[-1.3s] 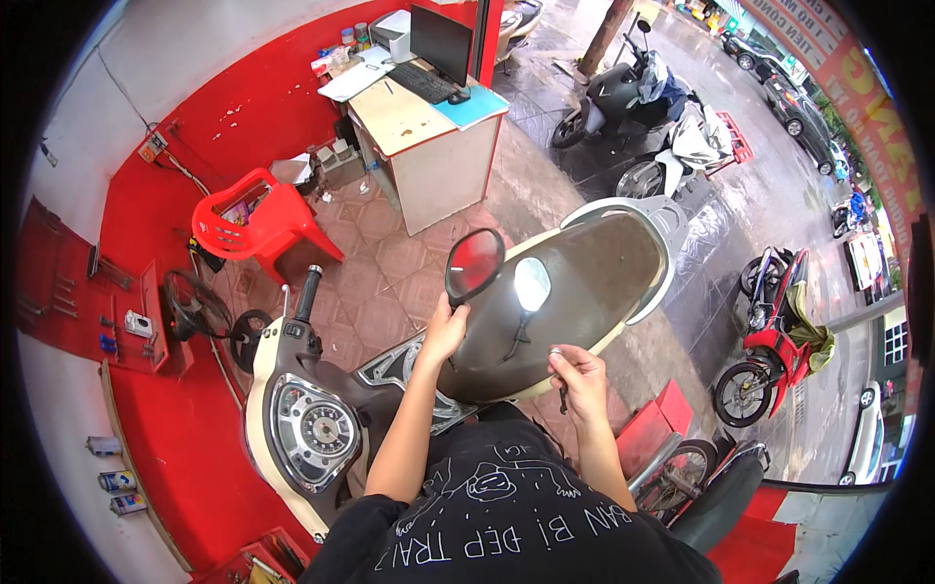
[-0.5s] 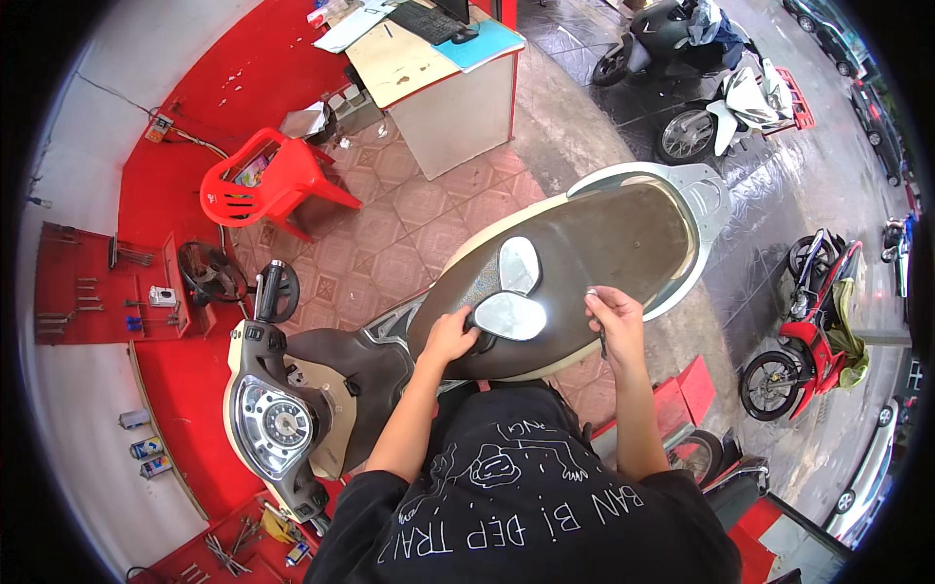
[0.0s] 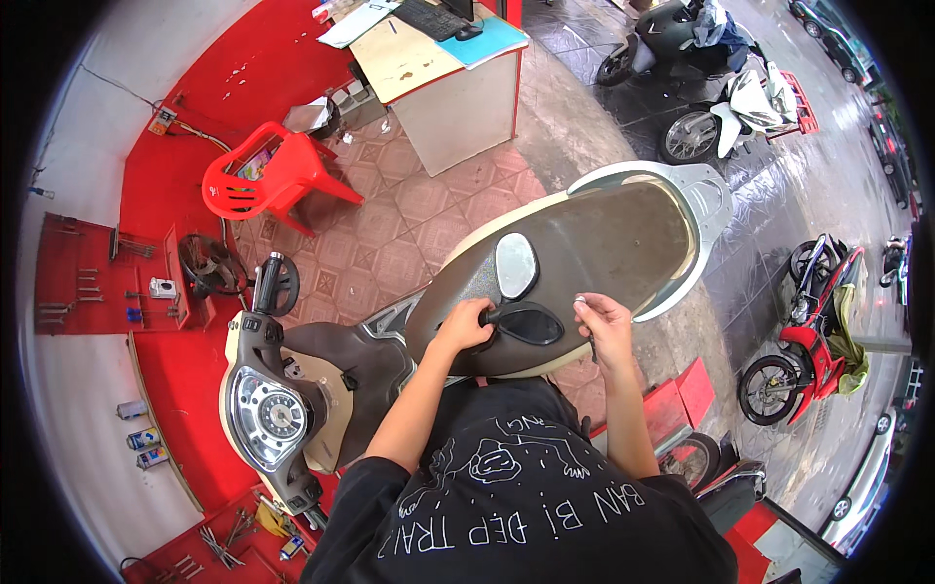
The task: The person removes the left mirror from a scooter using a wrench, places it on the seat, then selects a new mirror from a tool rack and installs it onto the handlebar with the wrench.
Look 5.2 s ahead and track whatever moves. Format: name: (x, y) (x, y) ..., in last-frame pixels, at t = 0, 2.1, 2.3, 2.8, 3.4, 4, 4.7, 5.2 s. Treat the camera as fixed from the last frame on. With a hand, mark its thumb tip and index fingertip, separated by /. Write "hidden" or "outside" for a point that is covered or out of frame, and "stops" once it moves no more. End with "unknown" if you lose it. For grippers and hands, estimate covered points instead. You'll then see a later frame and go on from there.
black-backed scooter mirror: (527, 324) (467, 286) stops
small silver combination wrench: (589, 333) (640, 286) (644, 289) (654, 300) (635, 315) (627, 311) (546, 338) (503, 344)
left hand: (491, 325)/(490, 308) (475, 329)/(455, 322) (475, 329)/(454, 321) (474, 328)/(454, 322) (485, 310)/(474, 305) (482, 325)/(474, 322) (524, 356)/(523, 348) (469, 313)/(468, 306)
right hand: (578, 303)/(577, 297) (625, 253)/(628, 253) (630, 254)/(635, 255) (645, 263)/(647, 264) (621, 278)/(622, 282) (612, 272)/(617, 283) (544, 300)/(536, 289) (525, 345)/(521, 345)

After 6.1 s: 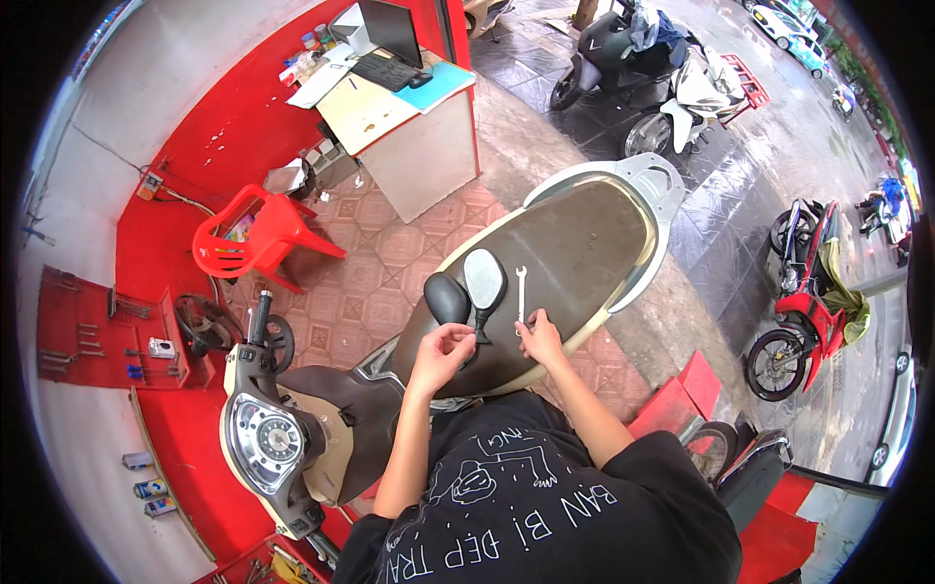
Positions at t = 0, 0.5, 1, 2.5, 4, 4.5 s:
left hand: (474, 337)/(473, 332) (487, 339)/(488, 335) (503, 336)/(505, 332) (556, 378)/(560, 374) outside outside
right hand: (519, 322)/(531, 323) (531, 335)/(532, 337) (541, 377)/(544, 373) (601, 378)/(594, 368) (414, 565)/(408, 563) (344, 571)/(340, 569)

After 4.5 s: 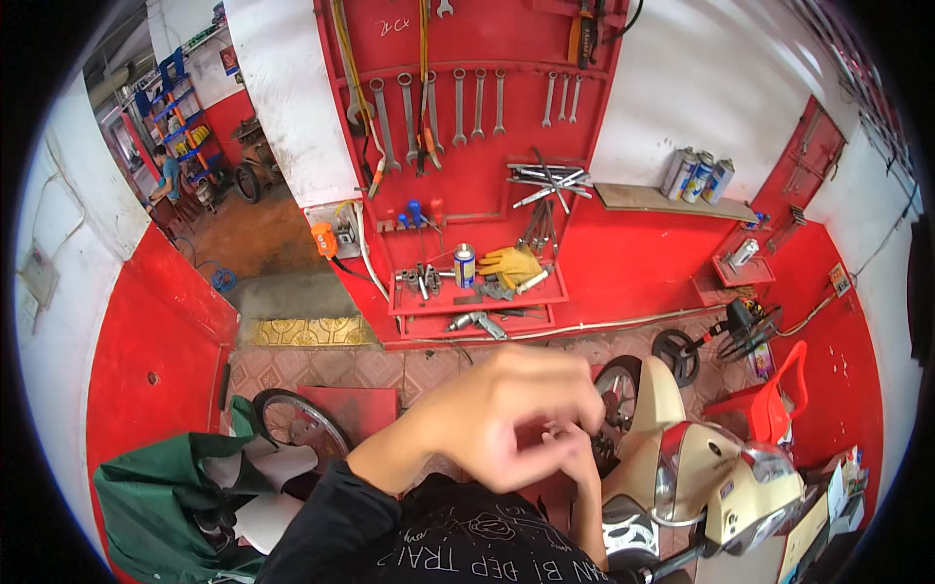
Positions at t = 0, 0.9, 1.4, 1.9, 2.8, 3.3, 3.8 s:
large silver combination wrench: (459, 107) (459, 107) (502, 130) (628, 446) (765, 583) (800, 546) (798, 539)
left hand: (581, 430)/(581, 424) (495, 111)/(491, 109) (509, 125)/(511, 127) (626, 436)/(625, 441) (662, 558)/(692, 518) outside/(648, 582) outside/(634, 580)
right hand: (551, 436)/(553, 429) (529, 346)/(532, 342) (526, 339)/(532, 337) (596, 443)/(642, 443) (722, 575)/outside (739, 550)/(733, 564) (728, 544)/(729, 563)

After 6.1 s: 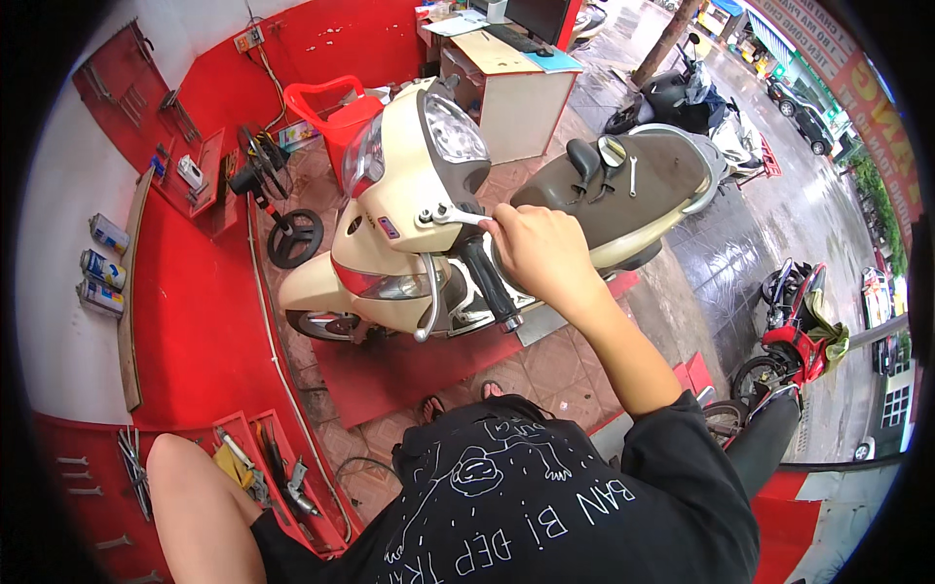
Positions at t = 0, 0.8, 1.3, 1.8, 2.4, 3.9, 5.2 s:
large silver combination wrench: (473, 219) (456, 237) (470, 223) (463, 195) (450, 189) (421, 170) (465, 181)
right hand: (489, 224)/(510, 231) (467, 248)/(485, 258) (481, 228)/(500, 227) (471, 194)/(485, 186) (452, 160)/(473, 163) (407, 108)/(422, 107) (510, 112)/(526, 137)

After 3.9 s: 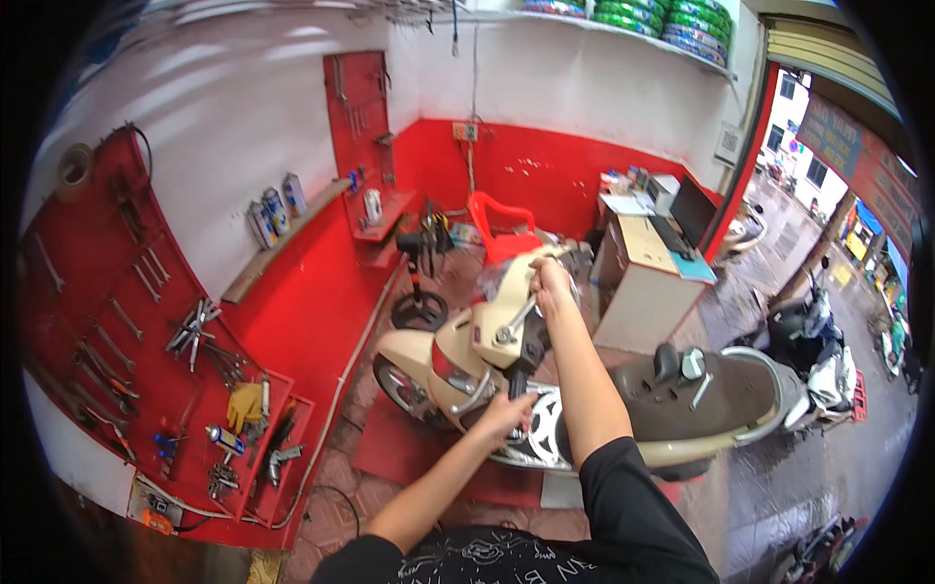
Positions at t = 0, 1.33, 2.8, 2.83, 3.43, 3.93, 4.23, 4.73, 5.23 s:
large silver combination wrench: (523, 311) (538, 328) (529, 338) (530, 334) (531, 333) (532, 333) (514, 303) (524, 305) (533, 307)
right hand: (533, 263)/(543, 267) (588, 293)/(592, 315) (559, 326)/(567, 351) (573, 309)/(574, 339) (407, 319)/(415, 306) (576, 314)/(578, 334) (516, 243)/(516, 249) (428, 369)/(447, 366) (559, 259)/(562, 276)

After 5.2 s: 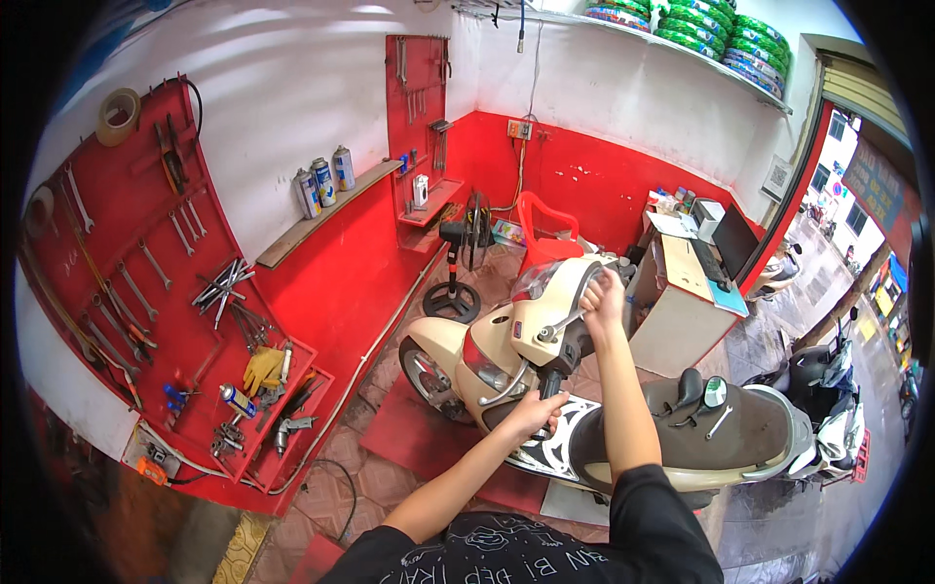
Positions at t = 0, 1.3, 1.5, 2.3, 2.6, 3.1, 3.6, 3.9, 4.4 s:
large silver combination wrench: (573, 312) (615, 302) (599, 362) (584, 339) (602, 342) (583, 333) (573, 315) (546, 302) (535, 359)
left hand: (570, 395)/(557, 402) (567, 393)/(556, 401) (565, 393)/(556, 402) (568, 394)/(559, 402) (567, 392)/(561, 406) (546, 337)/(544, 317) (553, 336)/(547, 325) (559, 338)/(529, 306) (553, 342)/(550, 332)
right hand: (605, 267)/(606, 285) (633, 276)/(625, 293) (582, 315)/(576, 315) (566, 335)/(559, 320) (565, 344)/(549, 323) (567, 341)/(553, 326) (602, 293)/(607, 286) (526, 271)/(540, 246) (495, 394)/(512, 392)

